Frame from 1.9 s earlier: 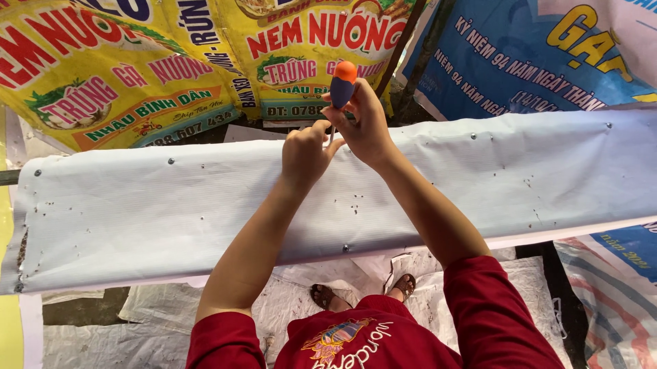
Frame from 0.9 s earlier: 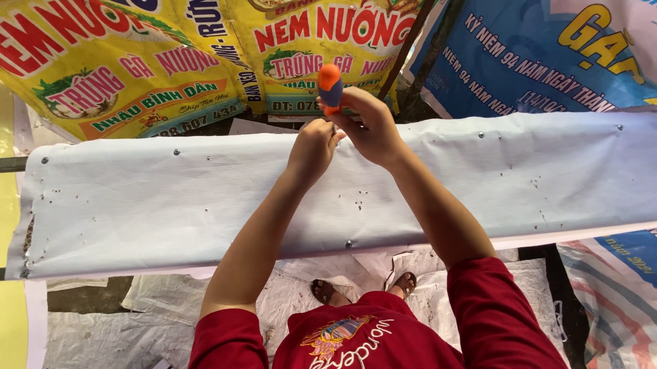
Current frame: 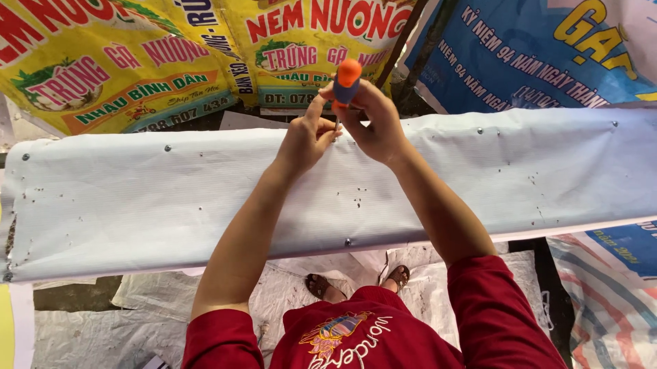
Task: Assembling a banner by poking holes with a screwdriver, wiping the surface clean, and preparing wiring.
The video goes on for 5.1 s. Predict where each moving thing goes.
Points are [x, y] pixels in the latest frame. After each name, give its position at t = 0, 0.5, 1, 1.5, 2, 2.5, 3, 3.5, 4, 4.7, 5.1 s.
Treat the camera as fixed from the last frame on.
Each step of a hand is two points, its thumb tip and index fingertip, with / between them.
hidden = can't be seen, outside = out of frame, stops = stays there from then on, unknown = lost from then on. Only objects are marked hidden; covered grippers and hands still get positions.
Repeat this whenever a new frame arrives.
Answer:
orange and blue screwdriver: [344, 92] [429, 169] [398, 193] [401, 194] [407, 192] [404, 185] [408, 183] [406, 193] [405, 197] [406, 189] [400, 188]
left hand: [337, 134]/[326, 91] [348, 149]/[339, 121] [341, 147]/[340, 124] [362, 240]/[365, 225] [368, 225]/[373, 221] [364, 223]/[368, 220] [367, 222]/[372, 221] [367, 224]/[370, 221] [364, 222]/[367, 218] [364, 222]/[368, 217] [376, 221]/[367, 220]
right hand: [337, 111]/[328, 93] [397, 199]/[412, 162] [374, 220]/[385, 191] [383, 223]/[389, 192] [391, 215]/[394, 187] [387, 211]/[392, 178] [390, 207]/[396, 177] [387, 215]/[393, 184] [386, 216]/[389, 190] [388, 210]/[393, 181] [364, 208]/[400, 188]

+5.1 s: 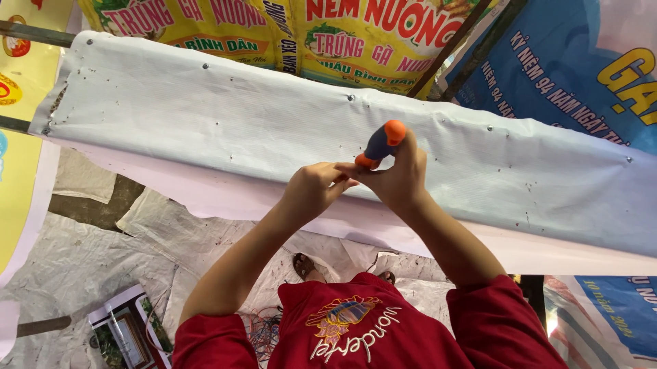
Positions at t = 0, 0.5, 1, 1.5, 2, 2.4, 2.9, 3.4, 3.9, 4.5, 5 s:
orange and blue screwdriver: [378, 148] [369, 153] [394, 151] [401, 157] [380, 166] [375, 161] [401, 172] [385, 168] [415, 180] [390, 109] [286, 62]
left hand: [353, 181]/[345, 179] [352, 190]/[350, 190] [362, 190]/[359, 189] [377, 192]/[375, 159] [375, 184]/[376, 178] [378, 183]/[366, 169] [375, 178]/[398, 166] [369, 184]/[363, 189] [262, 151]/[245, 131] [205, 156]/[188, 139] [212, 163]/[190, 147]
right hand: [342, 159]/[377, 146] [358, 168]/[349, 127] [359, 159]/[389, 124] [368, 174]/[402, 141] [379, 172]/[367, 141] [342, 167]/[375, 136] [371, 175]/[393, 162] [374, 190]/[373, 155] [385, 200]/[390, 188] [365, 150]/[360, 127] [259, 91]/[277, 79]

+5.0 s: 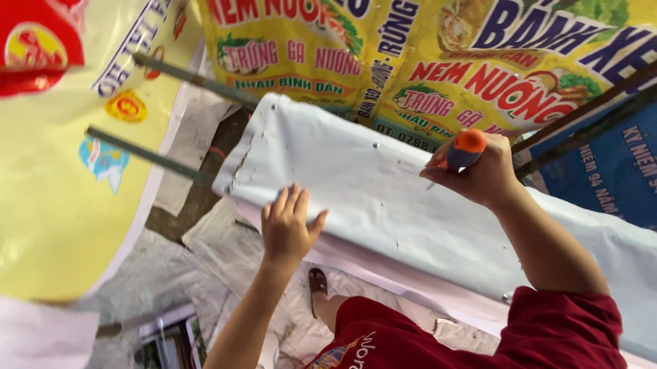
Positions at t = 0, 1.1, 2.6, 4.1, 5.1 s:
orange and blue screwdriver: [462, 154] [448, 121] [431, 104] [413, 113] [432, 101]
left hand: [328, 212]/[308, 190] [387, 144]/[396, 143] [409, 137]/[404, 135] [431, 128]/[423, 119] [413, 128]/[427, 121]
right hand: [424, 172]/[443, 164] [420, 114]/[429, 123] [443, 102]/[475, 73] [417, 113]/[424, 81] [417, 106]/[443, 94]

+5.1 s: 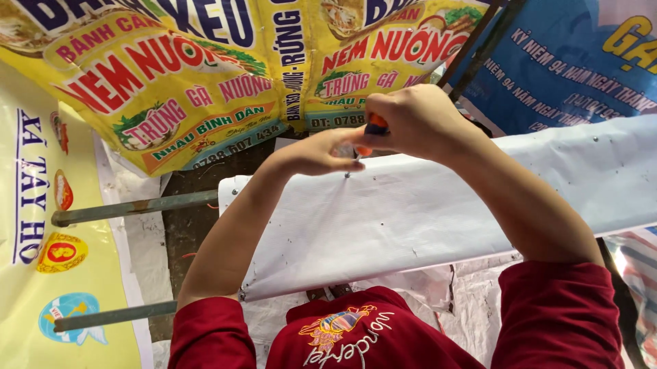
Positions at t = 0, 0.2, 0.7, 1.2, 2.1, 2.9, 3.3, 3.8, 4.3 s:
orange and blue screwdriver: [372, 133] [370, 128] [349, 99] [283, 141] [278, 141] [272, 144] [269, 153] [268, 137] [258, 138]
left hand: [366, 168]/[376, 147] [332, 171]/[333, 139] [234, 174]/[232, 163] [280, 181]/[282, 161] [281, 174]/[282, 162] [294, 172]/[279, 159] [283, 170]/[281, 170] [285, 157]/[284, 158] [280, 149]/[262, 142]
right hand: [359, 145]/[379, 121] [349, 117]/[385, 111] [351, 55]/[372, 64] [273, 116]/[290, 125] [264, 116]/[282, 122] [245, 126]/[280, 117] [262, 157]/[239, 133] [256, 150]/[231, 115] [238, 150]/[254, 121]

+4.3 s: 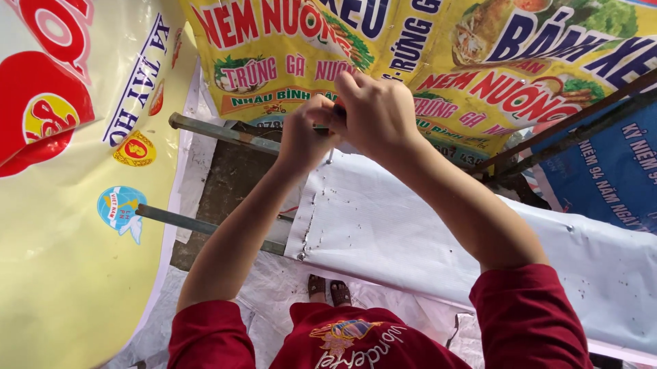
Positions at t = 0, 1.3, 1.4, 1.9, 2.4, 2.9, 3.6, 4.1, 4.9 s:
orange and blue screwdriver: [338, 114] [343, 108] [343, 114] [317, 174] [304, 173] [303, 167] [304, 163] [304, 162] [279, 177]
left hand: [353, 131]/[338, 118] [336, 142]/[338, 130] [339, 150]/[335, 139] [324, 207]/[311, 185] [304, 208]/[310, 205] [303, 204]/[308, 203] [300, 203]/[304, 202] [300, 202]/[305, 201] [305, 199]/[282, 180]
right hand: [317, 118]/[346, 96] [318, 118]/[316, 59] [317, 125]/[307, 84] [311, 154]/[318, 161] [287, 169]/[299, 170] [284, 158]/[290, 162] [283, 148]/[289, 153] [285, 146]/[291, 152] [258, 195]/[247, 162]

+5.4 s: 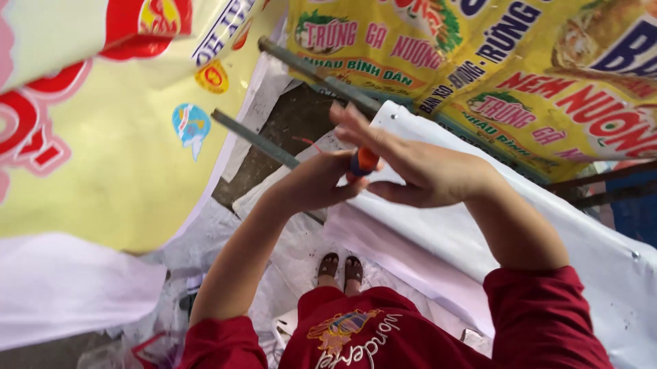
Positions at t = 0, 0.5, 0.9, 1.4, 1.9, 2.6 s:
orange and blue screwdriver: [361, 165] [371, 152] [380, 162] [363, 162] [370, 167] [390, 180]
left hand: [358, 186]/[374, 171] [365, 181]/[360, 165] [364, 185]/[370, 175] [359, 183]/[360, 173] [371, 211]/[383, 139] [379, 214]/[385, 146]
right hand: [375, 187]/[354, 114] [347, 163]/[363, 94] [373, 173]/[374, 142] [385, 180]/[369, 135] [348, 168]/[372, 150] [368, 183]/[387, 163]

